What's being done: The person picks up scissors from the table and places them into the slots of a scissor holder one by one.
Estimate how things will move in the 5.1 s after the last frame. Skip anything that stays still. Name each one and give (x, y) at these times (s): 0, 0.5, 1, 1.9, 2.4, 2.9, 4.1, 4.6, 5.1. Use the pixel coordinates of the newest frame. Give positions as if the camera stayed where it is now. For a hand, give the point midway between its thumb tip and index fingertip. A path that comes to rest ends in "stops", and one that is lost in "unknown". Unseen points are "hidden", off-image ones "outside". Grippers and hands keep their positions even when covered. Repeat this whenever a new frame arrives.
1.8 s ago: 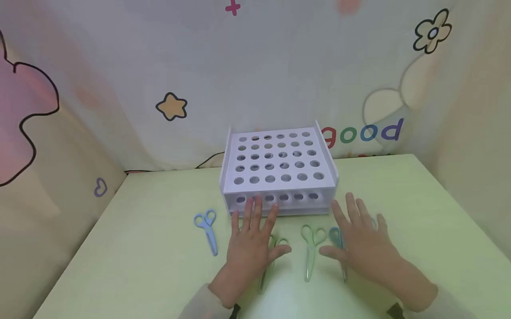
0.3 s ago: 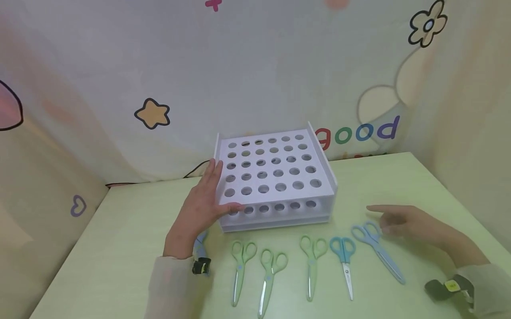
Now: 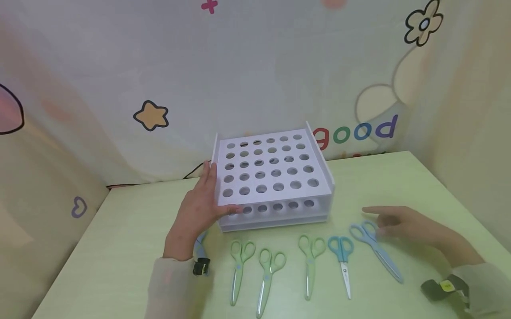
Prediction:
light blue scissors: (376, 248) (376, 248) (373, 248) (386, 241) (387, 226) (381, 215) (371, 196) (355, 187) (342, 181)
right hand: (364, 217) (362, 223) (363, 226) (391, 230) (389, 208) (388, 193) (373, 178) (360, 170) (347, 164)

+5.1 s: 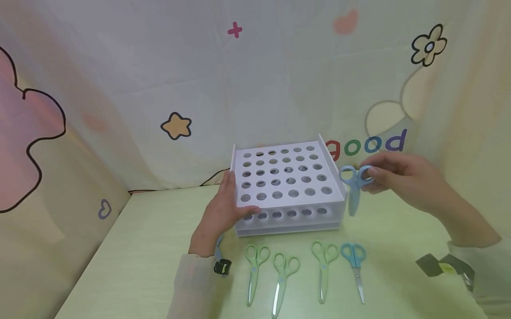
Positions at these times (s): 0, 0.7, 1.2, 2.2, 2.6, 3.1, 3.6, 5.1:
light blue scissors: (355, 186) (340, 172) (332, 172) (330, 178) (330, 180) (328, 184) stops
right hand: (359, 171) (346, 159) (338, 160) (335, 168) (335, 172) (332, 176) (335, 175) (357, 219)

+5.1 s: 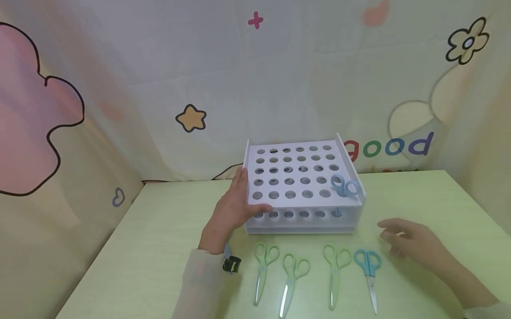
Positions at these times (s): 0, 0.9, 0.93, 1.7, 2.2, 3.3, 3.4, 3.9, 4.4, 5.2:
teal-handled metal scissors: (370, 276) (370, 276) (370, 276) (371, 268) (377, 255) (375, 227) (373, 222) (363, 208) (353, 196) (333, 185)
right hand: (373, 225) (364, 251) (364, 252) (369, 247) (377, 227) (380, 206) (379, 202) (371, 190) (362, 178) (341, 174)

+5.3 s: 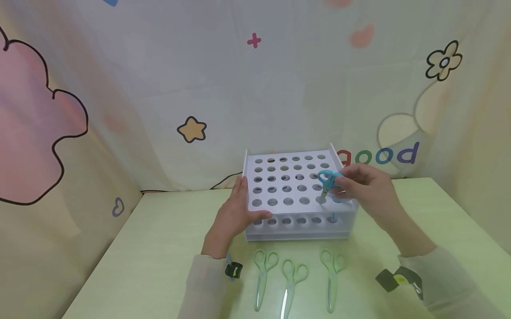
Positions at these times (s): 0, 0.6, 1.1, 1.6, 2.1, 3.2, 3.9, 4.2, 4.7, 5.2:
teal-handled metal scissors: (327, 188) (318, 187) (314, 192) (310, 195) (308, 197) stops
right hand: (334, 179) (327, 178) (321, 182) (318, 189) (315, 191) (310, 195) (310, 188) (313, 188) (311, 191) (320, 199)

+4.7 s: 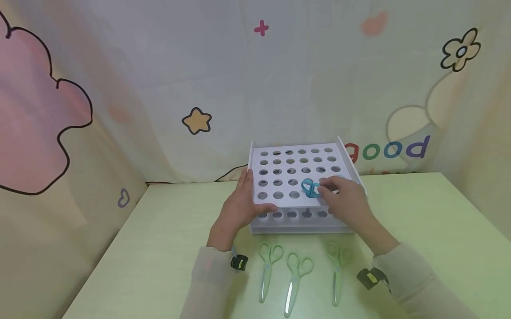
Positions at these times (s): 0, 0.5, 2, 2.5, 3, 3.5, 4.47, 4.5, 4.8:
light green scissors: (338, 269) (338, 269) (338, 269) (337, 270) (344, 265) (350, 257) (352, 244) (352, 243) (348, 237)
right hand: (318, 186) (327, 194) (340, 248) (344, 252) (349, 244) (353, 231) (353, 219) (352, 218) (350, 214)

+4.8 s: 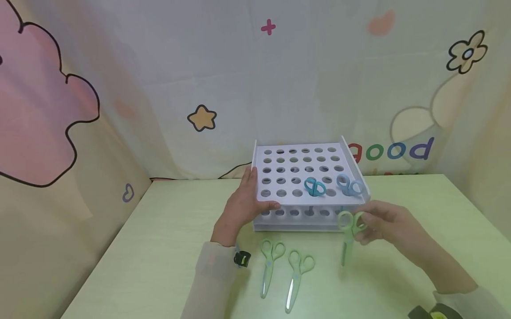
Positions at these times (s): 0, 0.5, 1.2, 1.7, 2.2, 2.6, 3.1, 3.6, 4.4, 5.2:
light green scissors: (350, 235) (344, 228) (335, 216) (324, 206) (315, 196) (303, 183) (297, 181) (295, 178) (303, 178) (310, 179)
right hand: (352, 213) (349, 207) (342, 199) (333, 192) (325, 182) (316, 174) (308, 173) (305, 172) (314, 171) (324, 172)

